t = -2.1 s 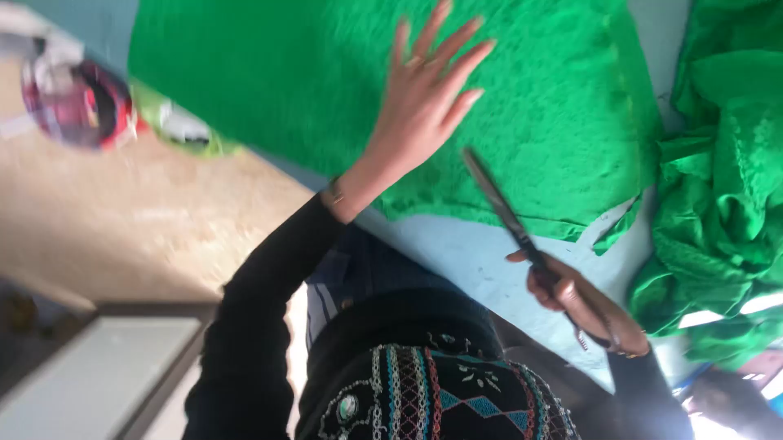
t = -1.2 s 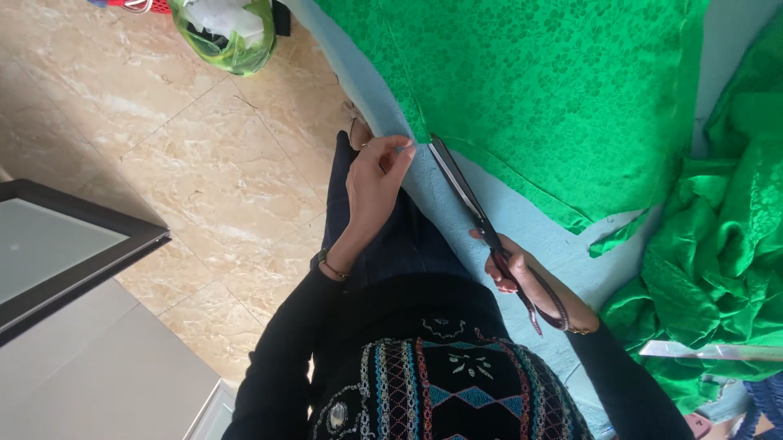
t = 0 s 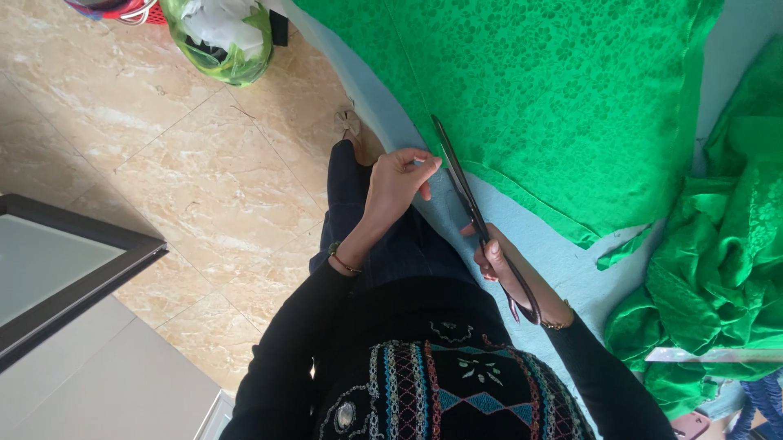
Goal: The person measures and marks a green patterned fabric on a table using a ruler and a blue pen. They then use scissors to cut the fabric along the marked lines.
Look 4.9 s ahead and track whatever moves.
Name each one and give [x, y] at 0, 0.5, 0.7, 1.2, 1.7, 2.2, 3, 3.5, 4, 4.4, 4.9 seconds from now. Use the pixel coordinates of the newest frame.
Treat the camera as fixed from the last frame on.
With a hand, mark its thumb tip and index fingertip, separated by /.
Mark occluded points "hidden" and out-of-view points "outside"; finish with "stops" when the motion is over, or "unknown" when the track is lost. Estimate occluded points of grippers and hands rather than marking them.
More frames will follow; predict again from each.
large metal tailor's scissors: [481, 226] [474, 207] [469, 190] [467, 183] [470, 188] [489, 245] [513, 280] stops
left hand: [438, 163]/[439, 166] [437, 162]/[437, 168] [435, 163]/[437, 168] [433, 162]/[435, 166] [434, 165]/[437, 166] [432, 171]/[434, 168] [453, 231]/[450, 231] [474, 266]/[464, 270] stops
right hand: [487, 242]/[462, 238] [481, 218]/[460, 226] [473, 200]/[453, 211] [471, 190]/[455, 205] [473, 197]/[456, 209] [500, 265]/[473, 263] [517, 315]/[495, 293] [507, 300]/[494, 283] stops

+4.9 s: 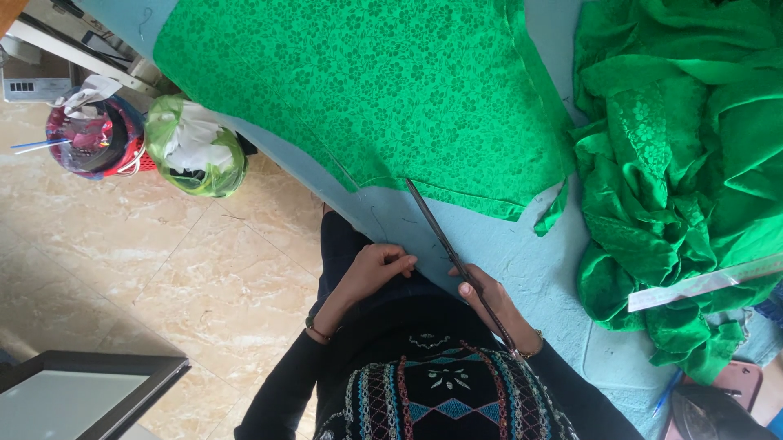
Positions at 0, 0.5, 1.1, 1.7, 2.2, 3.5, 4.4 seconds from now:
large metal tailor's scissors: [460, 264] [460, 264] [454, 263] [454, 263] [452, 264] [455, 260] [350, 203]
left hand: [415, 259]/[412, 271] [415, 259]/[413, 270] [413, 259]/[412, 270] [413, 263]/[412, 271] [413, 261]/[408, 276] [412, 264]/[411, 269] [259, 190]/[274, 183]
right hand: [462, 284]/[449, 274] [463, 283]/[449, 275] [460, 285]/[444, 279] [460, 283]/[446, 279] [453, 284]/[444, 281] [460, 278]/[446, 273] [333, 223]/[344, 211]

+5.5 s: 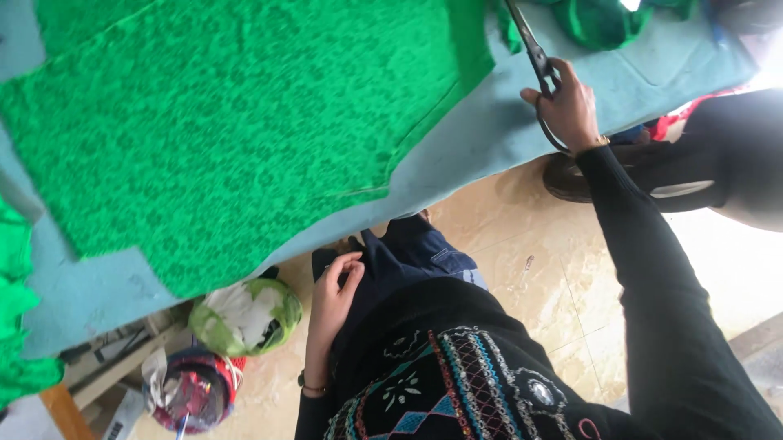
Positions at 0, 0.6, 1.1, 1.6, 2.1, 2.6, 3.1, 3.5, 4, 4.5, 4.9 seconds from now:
large metal tailor's scissors: [541, 67] [562, 54] [562, 54] [562, 54] [562, 54] [562, 54] [562, 54] [562, 54] hidden hidden hidden
long clear plastic ruler: outside outside outside outside [508, 11] [278, 156] [148, 192] [159, 216] [153, 213] [155, 217] [157, 218]
blue pen: hidden outside outside outside [530, 3] [165, 249] [177, 281] [218, 278] [212, 282] [298, 254] [290, 218]
left hand: [359, 268]/[361, 257] [443, 223]/[442, 214] [470, 210]/[467, 200] [470, 212]/[466, 202] [357, 249]/[359, 233] [220, 155]/[241, 118] [155, 179]/[118, 194] [167, 212]/[112, 222] [170, 208]/[114, 218] [183, 210]/[126, 221] [186, 211]/[132, 221]
right hand: [523, 93]/[549, 66] [688, 29]/[695, 14] [693, 20]/[703, 12] outside unknown

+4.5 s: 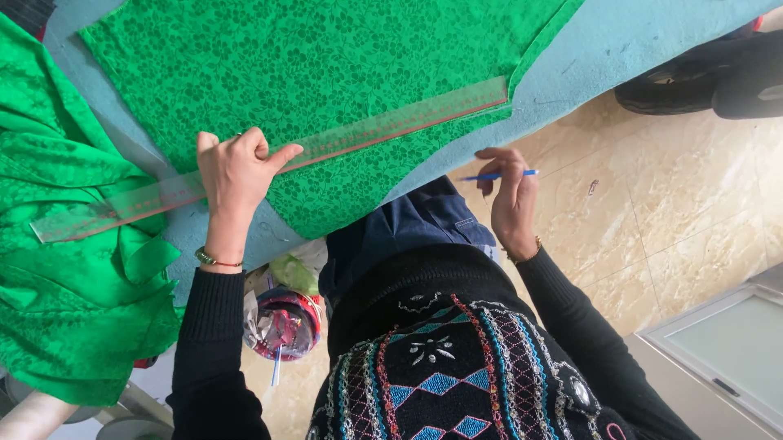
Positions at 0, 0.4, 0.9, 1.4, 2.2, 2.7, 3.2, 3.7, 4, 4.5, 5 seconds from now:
blue pen: [499, 175] [483, 136] [479, 128] [476, 128] [463, 150] stops
right hand: [515, 156]/[475, 155] [466, 128]/[468, 133] [461, 119]/[465, 126] [460, 120]/[463, 126] [447, 137]/[456, 146] [451, 136]/[458, 142] stops

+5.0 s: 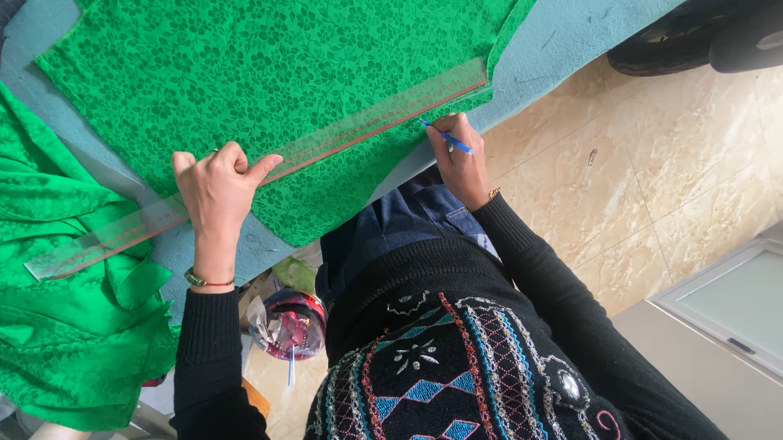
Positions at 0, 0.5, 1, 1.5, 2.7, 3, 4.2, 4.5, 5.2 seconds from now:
blue pen: [448, 138] [455, 129] [454, 131] [506, 127] [461, 153] [457, 154] [436, 154] [425, 159] [445, 130]
right hand: [428, 127]/[437, 130] [435, 119]/[440, 124] [438, 122]/[440, 127] [478, 119]/[493, 126] [435, 144]/[449, 158] [429, 149]/[444, 158] [408, 150]/[424, 159] [397, 161]/[409, 160] [434, 132]/[419, 122]

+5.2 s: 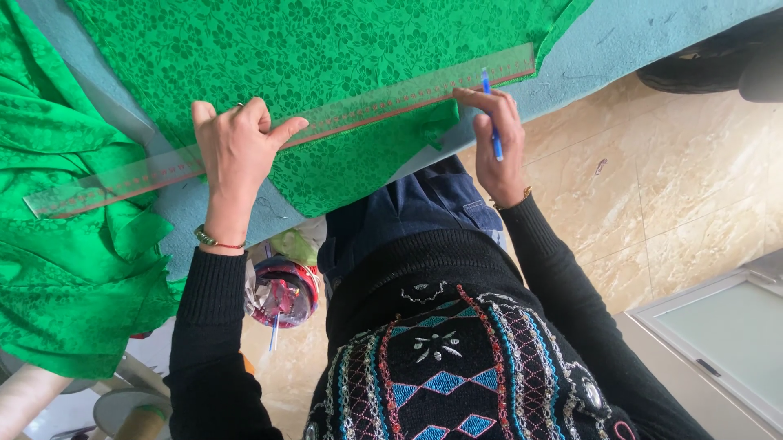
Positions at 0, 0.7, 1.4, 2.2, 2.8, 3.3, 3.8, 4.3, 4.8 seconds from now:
long clear plastic ruler: [284, 131] [285, 131] [285, 131] [267, 121] outside outside outside outside outside
blue pen: [492, 115] [496, 113] [491, 114] [555, 117] [585, 22] outside outside outside outside
left hand: [316, 123]/[262, 138] [316, 123]/[262, 138] [316, 122]/[263, 138] [299, 107]/[241, 125] outside outside outside outside outside
right hand: [481, 116]/[464, 102] [488, 98]/[486, 108] [483, 99]/[481, 110] [566, 98]/[547, 106] outside/[582, 14] outside outside outside outside

